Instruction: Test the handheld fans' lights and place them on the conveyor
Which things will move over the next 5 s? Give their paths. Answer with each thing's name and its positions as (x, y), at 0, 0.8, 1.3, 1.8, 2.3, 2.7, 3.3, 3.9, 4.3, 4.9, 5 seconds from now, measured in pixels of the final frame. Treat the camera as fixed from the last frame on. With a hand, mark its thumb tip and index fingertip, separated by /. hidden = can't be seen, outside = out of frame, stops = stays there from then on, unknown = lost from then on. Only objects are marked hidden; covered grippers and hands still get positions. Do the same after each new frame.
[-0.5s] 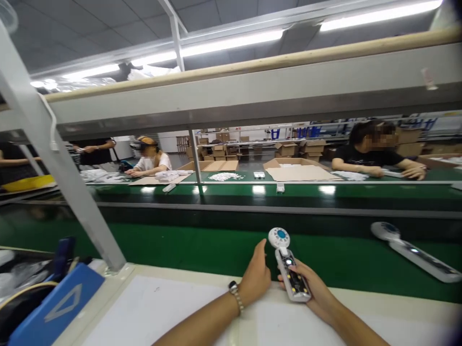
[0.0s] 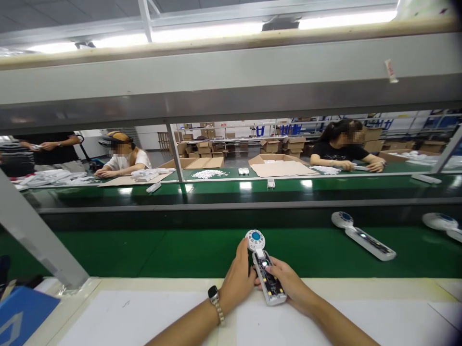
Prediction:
white handheld fan: (265, 267) (266, 267) (264, 269) (264, 270) (263, 270) (263, 270) (264, 269) (269, 280) (258, 282) (110, 316) (72, 316)
left hand: (253, 267)/(249, 237) (253, 265)/(250, 237) (250, 261)/(248, 235) (247, 266)/(252, 238) (247, 266)/(252, 238) (248, 266)/(252, 238) (246, 262)/(240, 234) (252, 268)/(245, 238) (262, 276)/(247, 244) (107, 333)/(122, 283) (78, 330)/(89, 287)
right hand: (263, 264)/(258, 262) (265, 266)/(257, 258) (263, 274)/(256, 260) (265, 282)/(254, 259) (264, 281)/(254, 258) (264, 282)/(254, 259) (264, 277)/(256, 260) (264, 275)/(257, 266) (266, 283)/(258, 260) (256, 309)/(248, 287) (258, 289)/(252, 273)

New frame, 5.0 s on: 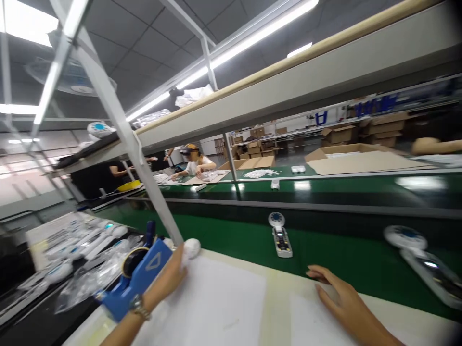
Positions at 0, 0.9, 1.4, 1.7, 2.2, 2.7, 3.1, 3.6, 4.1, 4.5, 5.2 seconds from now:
white handheld fan: (280, 235) (271, 229) (292, 240) (300, 250) (306, 253) (305, 256) (305, 256) (305, 254) stops
white handheld fan: (422, 264) (373, 245) (350, 234) (347, 241) (332, 249) (324, 251) (331, 257) (331, 253) (334, 254) (335, 256) (334, 261)
left hand: (186, 268)/(187, 246) (276, 229)/(269, 225) (296, 239)/(293, 238) (302, 248)/(301, 244) (309, 264)/(306, 246) (310, 265)/(307, 248) (312, 265)/(306, 249) (311, 263)/(307, 248) (313, 263)/(309, 249) stops
right hand: (316, 286)/(309, 270) (359, 253)/(373, 244) (346, 244)/(342, 245) (348, 250)/(349, 245) (336, 264)/(332, 249) (331, 261)/(329, 250) (333, 267)/(334, 254) (334, 265)/(329, 252) (337, 265)/(332, 250) (334, 264)/(330, 250) (332, 271)/(331, 254)

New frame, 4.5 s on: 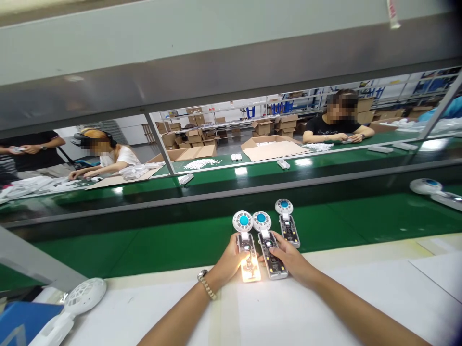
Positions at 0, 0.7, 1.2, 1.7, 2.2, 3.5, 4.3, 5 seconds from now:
white handheld fan: (246, 247) (246, 247) (246, 247) (245, 247) (247, 246) outside stops
white handheld fan: (269, 245) (268, 248) (267, 248) (267, 246) (267, 244) (97, 328) stops
white handheld fan: (287, 223) (287, 223) (287, 223) (287, 223) (287, 223) (287, 223) (255, 240) (233, 252)
white handheld fan: (438, 195) (438, 195) (438, 195) (438, 195) (438, 195) (438, 195) (347, 218) (269, 259)
left hand: (253, 251)/(248, 236) (254, 253)/(249, 234) (254, 257)/(249, 236) (254, 257)/(248, 235) (254, 257)/(249, 236) (181, 280)/(176, 262) unknown
right hand: (268, 245)/(264, 232) (267, 253)/(265, 235) (268, 254)/(265, 233) (268, 254)/(264, 231) (268, 253)/(264, 232) (239, 254)/(232, 239) (324, 215)/(321, 219) (260, 244)/(257, 230)

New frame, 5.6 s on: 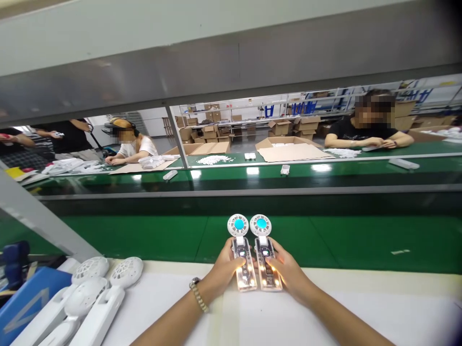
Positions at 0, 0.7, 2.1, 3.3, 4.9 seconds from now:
white handheld fan: (242, 253) (243, 254) (244, 255) (245, 255) (107, 344)
white handheld fan: (265, 253) (268, 254) (268, 255) (268, 255) outside
left hand: (249, 260)/(245, 243) (251, 260)/(245, 244) (248, 261)/(245, 243) (251, 266)/(246, 244) (141, 305)/(136, 276)
right hand: (265, 254)/(260, 238) (265, 254)/(262, 236) (265, 255)/(263, 237) (266, 261)/(263, 238) (175, 328)/(176, 285)

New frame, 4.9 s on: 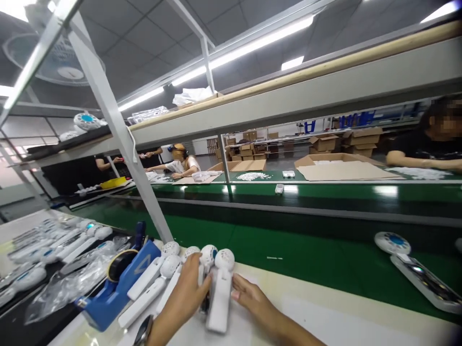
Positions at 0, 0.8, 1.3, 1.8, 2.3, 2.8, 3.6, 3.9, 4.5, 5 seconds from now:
white handheld fan: (206, 279) hidden hidden (211, 269) stops
white handheld fan: (221, 290) hidden hidden (227, 283) stops
white handheld fan: (417, 272) (417, 272) (385, 258) (307, 275) (280, 269) (287, 273) stops
white handheld fan: hidden (461, 254) outside (399, 289) (321, 276) (324, 272) (327, 272) stops
left hand: (212, 272)/(207, 252) (350, 278)/(352, 275) (375, 261)/(362, 251) (312, 275)/(296, 260) (282, 269)/(278, 260) (293, 281)/(284, 264) (298, 282)/(288, 265) (297, 282)/(288, 264) (296, 286)/(287, 264) (301, 289)/(288, 264)
right hand: (235, 296)/(230, 270) (453, 267)/(460, 267) outside (359, 282)/(350, 267) (313, 278)/(308, 265) (315, 279)/(313, 264) (317, 280)/(314, 264) (317, 279)/(314, 264) (316, 282)/(313, 265) (317, 287)/(313, 263)

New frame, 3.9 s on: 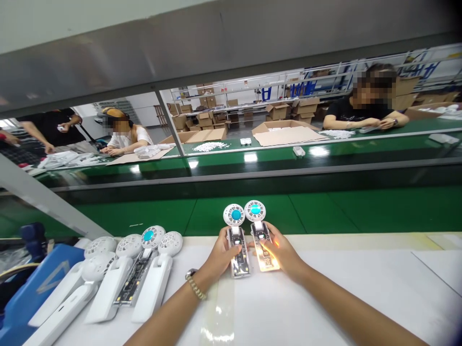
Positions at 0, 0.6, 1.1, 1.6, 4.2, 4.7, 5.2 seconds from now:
white handheld fan: (71, 281) (71, 281) (71, 281) (71, 281) (117, 223) (92, 221) (92, 221)
white handheld fan: (77, 295) (77, 295) (77, 295) (77, 295) (137, 218) (109, 218) (109, 218)
white handheld fan: (113, 278) (113, 278) (113, 278) (113, 278) (151, 223) (125, 220) (125, 220)
white handheld fan: (139, 266) (139, 266) (139, 266) (139, 266) (172, 223) (151, 218) (151, 218)
white handheld fan: (157, 277) (157, 277) (157, 277) (157, 277) (157, 277) (157, 277) (202, 223)
white handheld fan: (236, 241) (236, 240) (236, 240) (237, 240) (193, 293) (193, 293) (222, 223)
white handheld fan: (261, 235) (261, 236) (260, 236) (261, 236) hidden (220, 280) (241, 219)
left hand: (244, 243)/(237, 229) (243, 247)/(237, 229) (247, 249)/(238, 229) (247, 249)/(237, 229) (163, 229)/(160, 223) (142, 294)/(149, 260) (226, 248)/(220, 225)

